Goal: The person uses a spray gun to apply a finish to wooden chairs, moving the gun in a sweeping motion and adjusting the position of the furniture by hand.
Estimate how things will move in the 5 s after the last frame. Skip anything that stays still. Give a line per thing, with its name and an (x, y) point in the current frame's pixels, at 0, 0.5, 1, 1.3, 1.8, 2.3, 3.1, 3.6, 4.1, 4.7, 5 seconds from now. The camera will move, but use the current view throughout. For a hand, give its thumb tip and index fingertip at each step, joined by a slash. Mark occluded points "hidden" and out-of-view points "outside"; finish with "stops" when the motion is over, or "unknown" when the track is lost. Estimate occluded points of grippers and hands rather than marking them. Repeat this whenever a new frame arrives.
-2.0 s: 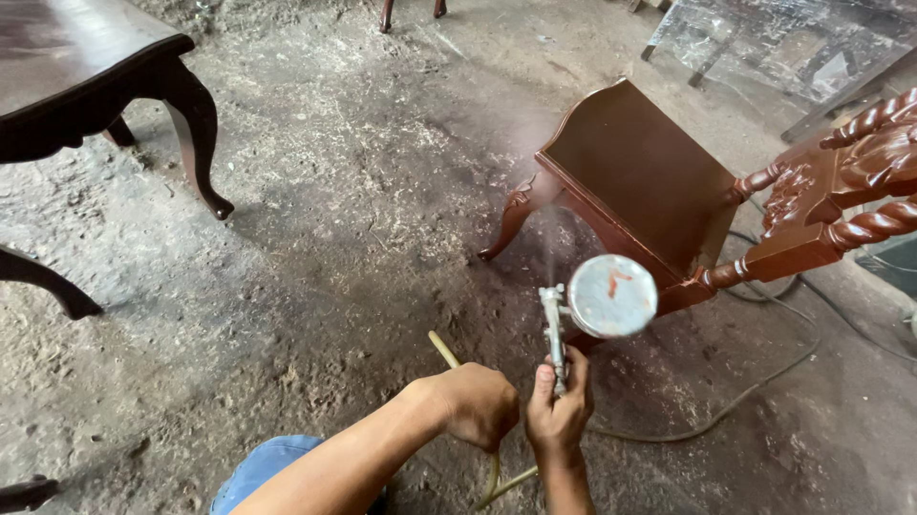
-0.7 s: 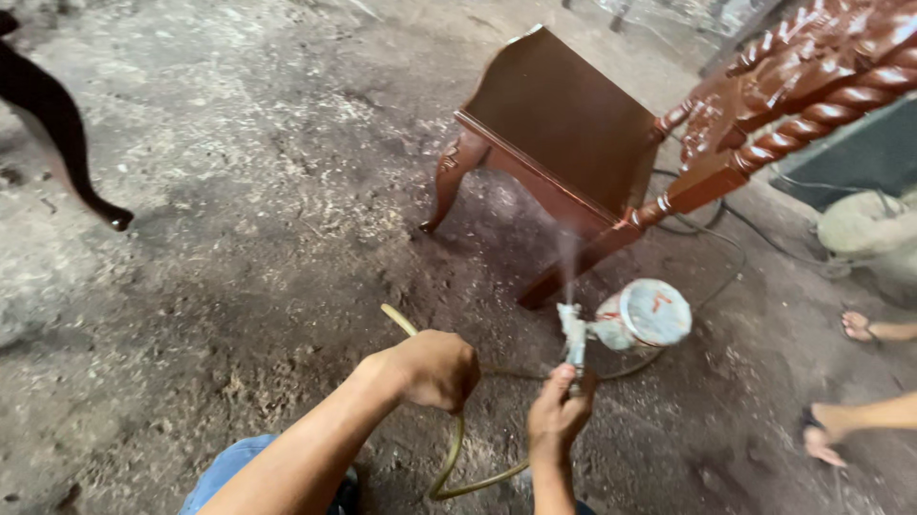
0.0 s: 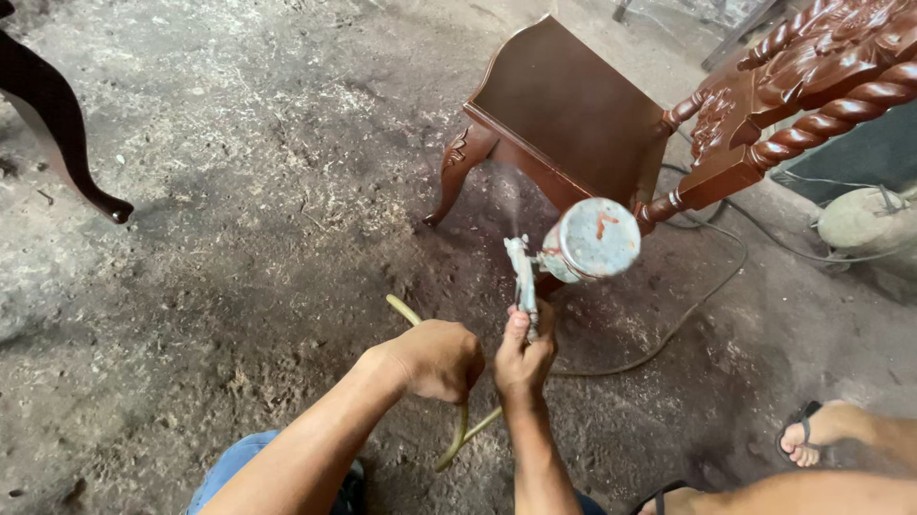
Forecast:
metal spray gun with paint cup: (562, 260) (599, 265) (527, 201) (558, 226) (667, 303) (625, 267) (677, 358) (653, 377) (627, 365) (574, 374) (558, 361)
long yellow air hose: (461, 418) (457, 411) (452, 409) (466, 412) (480, 433) (490, 430) (510, 444) (514, 447) (512, 447) (522, 454) (524, 460)
left hand: (460, 395)/(460, 391) (453, 390)/(458, 387) (444, 386)/(449, 383) (461, 388)/(462, 385) (477, 412)/(481, 408) (488, 412)/(491, 405) (512, 417)/(509, 416) (515, 419)/(514, 418) (507, 417)/(502, 420) (518, 424)/(515, 425) (520, 430)/(524, 427)
right hand: (526, 315)/(529, 302) (562, 317)/(542, 312) (490, 255)/(493, 261) (522, 286)/(512, 290) (621, 346)/(605, 342) (589, 338)/(570, 336) (629, 409)/(625, 403) (608, 424)/(610, 415) (591, 422)/(595, 417) (558, 421)/(570, 417) (551, 410)/(558, 404)

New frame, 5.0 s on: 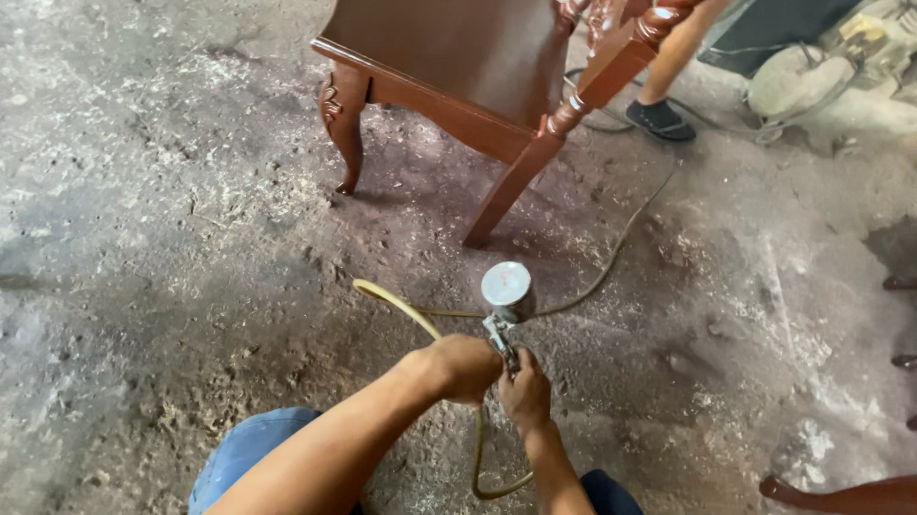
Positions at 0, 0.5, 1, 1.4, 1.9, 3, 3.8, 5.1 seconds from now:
metal spray gun with paint cup: (504, 309) (658, 268) (566, 284) (613, 268) (551, 257) (448, 247) (569, 237) (377, 247)
long yellow air hose: (480, 418) (427, 402) (391, 415) (378, 426) (375, 385) (343, 370) (368, 363) (301, 266)
left hand: (471, 390)/(474, 386) (416, 376)/(418, 371) (381, 392)/(385, 384) (364, 396)/(371, 381) (371, 350)/(378, 344) (348, 340)/(352, 340) (365, 332)/(370, 326) (326, 330)/(332, 329)
right hand: (507, 359)/(514, 351) (634, 328)/(592, 310) (560, 303)/(531, 316) (611, 294)/(570, 296) (509, 310)/(505, 311) (415, 284)/(444, 301) (509, 288)/(510, 295) (337, 308)/(372, 289)

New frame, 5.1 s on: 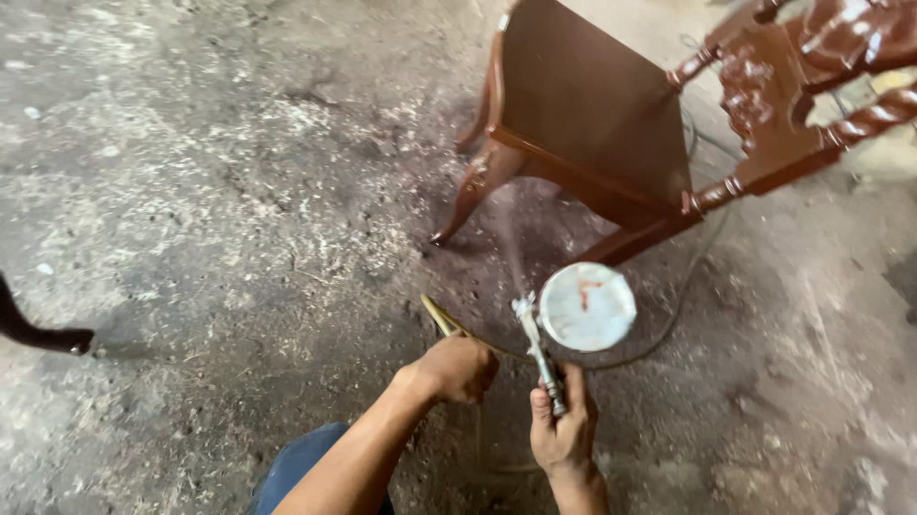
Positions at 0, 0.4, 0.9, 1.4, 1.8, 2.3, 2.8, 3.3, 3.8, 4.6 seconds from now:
metal spray gun with paint cup: (565, 322) (556, 334) (480, 329) (566, 300) (719, 403) (806, 510) outside outside outside outside
long yellow air hose: (441, 320) (420, 317) (400, 333) (479, 407) (553, 410) (558, 281) (700, 270) (907, 193) outside outside
left hand: (475, 387)/(479, 385) (457, 384)/(459, 383) (435, 399)/(442, 393) (469, 379)/(473, 380) (543, 385)/(542, 381) (601, 398)/(604, 377) (740, 415)/(748, 391) outside outside outside
right hand: (541, 387)/(553, 360) (523, 388)/(547, 347) (479, 382)/(495, 366) (547, 368)/(549, 345) (687, 454)/(680, 424) outside/(767, 503) outside outside outside outside

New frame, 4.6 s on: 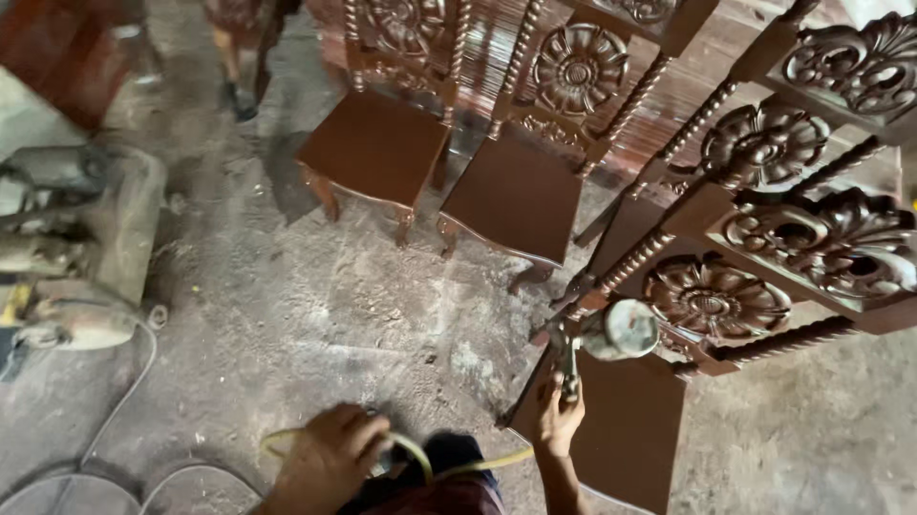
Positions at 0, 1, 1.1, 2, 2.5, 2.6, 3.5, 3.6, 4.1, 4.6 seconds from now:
metal spray gun with paint cup: (596, 340) (495, 183) (477, 188) (526, 269) (455, 204) (440, 188) (18, 340) outside outside outside
long yellow air hose: (408, 446) (423, 323) (418, 328) (394, 373) (333, 400) (317, 403) (235, 467) (245, 483) outside outside
left hand: (390, 442)/(383, 423) (386, 327)/(386, 318) (384, 325)/(384, 314) (372, 375)/(366, 370) (304, 418)/(295, 419) (288, 422)/(281, 423) (244, 489)/(242, 508) (253, 506)/outside outside outside
right hand: (558, 371)/(555, 368) (478, 224)/(481, 226) (472, 227)/(472, 223) (502, 306)/(504, 308) (441, 249)/(437, 248) (426, 237)/(421, 236) (116, 338)/(119, 355) (76, 382)/(74, 403) outside outside

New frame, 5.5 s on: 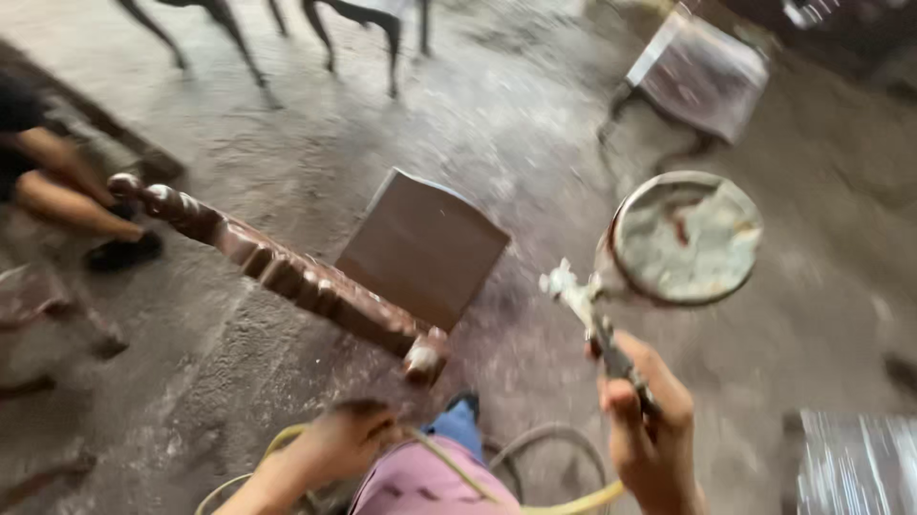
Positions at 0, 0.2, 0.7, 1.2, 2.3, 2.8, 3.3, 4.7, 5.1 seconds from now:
metal spray gun with paint cup: (638, 279) (613, 240) (512, 153) (497, 215) (490, 152) (483, 37) (462, 68) (413, 145) (399, 147)
long yellow air hose: (427, 443) (444, 427) (459, 462) (461, 490) (627, 463) (562, 278) (550, 257) (618, 359) (618, 359)
left hand: (397, 432)/(390, 423) (449, 425)/(435, 425) (483, 491)/(476, 499) (527, 514)/outside (650, 268)/(654, 275) (638, 214)/(639, 223) (609, 199)/(610, 202) (464, 263)/(471, 296) (402, 225)/(396, 260)
right hand: (619, 386)/(602, 350) (663, 335)/(616, 308) (572, 209)/(533, 231) (565, 251)/(529, 261) (538, 150)/(532, 167) (516, 61)/(510, 74) (504, 83)/(494, 90) (445, 135)/(435, 147) (431, 138)/(425, 148)

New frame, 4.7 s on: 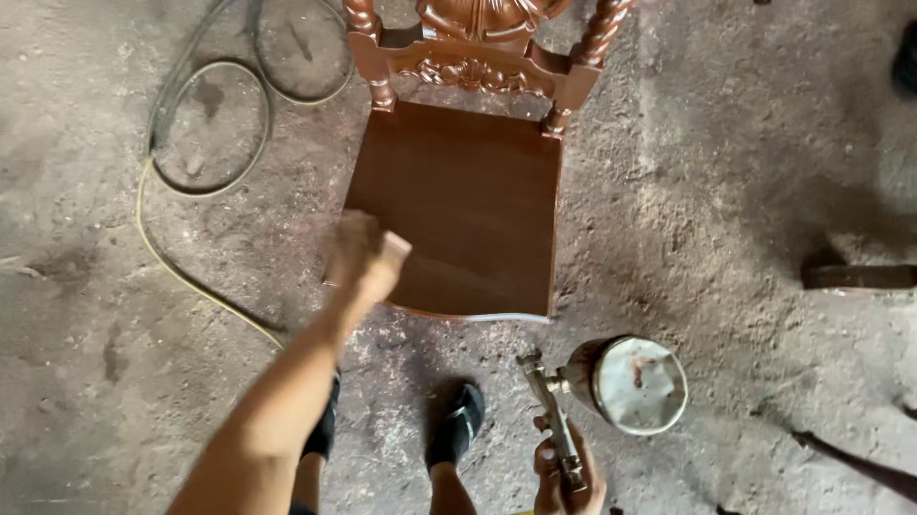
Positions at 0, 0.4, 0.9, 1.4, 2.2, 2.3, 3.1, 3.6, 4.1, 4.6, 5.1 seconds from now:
metal spray gun with paint cup: (596, 391) (610, 393) (606, 407) (631, 404) (542, 474) (494, 510) outside outside (518, 444) (454, 429) (494, 454)
long yellow air hose: (158, 255) (158, 255) (158, 255) (158, 255) (158, 255) (158, 255) (158, 255) outside outside outside outside
left hand: (418, 255)/(386, 210) (535, 268)/(515, 213) (476, 248)/(436, 207) (319, 307)/(297, 302) outside outside outside outside outside outside outside
right hand: (553, 439)/(557, 415) (571, 439)/(568, 421) (574, 435)/(548, 439) (583, 439)/(571, 426) outside/(512, 503) outside outside outside outside/(491, 497) (437, 508)/(454, 463) outside/(485, 492)

